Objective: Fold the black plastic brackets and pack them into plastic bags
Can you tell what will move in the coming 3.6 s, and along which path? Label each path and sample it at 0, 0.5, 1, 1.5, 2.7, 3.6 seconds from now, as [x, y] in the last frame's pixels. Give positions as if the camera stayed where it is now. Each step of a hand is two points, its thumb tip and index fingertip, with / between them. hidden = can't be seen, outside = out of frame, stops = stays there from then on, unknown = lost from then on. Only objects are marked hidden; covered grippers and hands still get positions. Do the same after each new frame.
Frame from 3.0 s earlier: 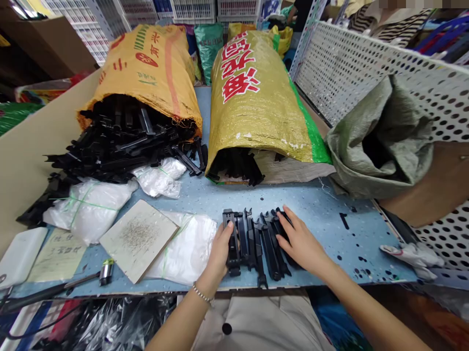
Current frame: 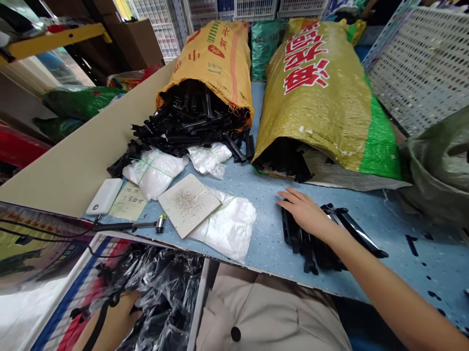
bunch of black plastic brackets: [292, 225] [280, 206] [242, 196] [243, 231] hidden hidden
bunch of black plastic brackets: [316, 250] [316, 250] [316, 250] [316, 250] [311, 237] [238, 199]
clear plastic bag: hidden [236, 232] [233, 239] [224, 231] hidden hidden
left hand: [139, 308]/[149, 301] [232, 225]/[233, 229] [223, 222]/[220, 222] [209, 221]/[219, 204] [228, 243]/[229, 239] [230, 224]/[218, 222]
right hand: [294, 210]/[274, 207] [293, 216]/[285, 207] [245, 216]/[241, 217] [249, 244]/[243, 250] [318, 249]/[320, 231] [242, 208]/[240, 208]

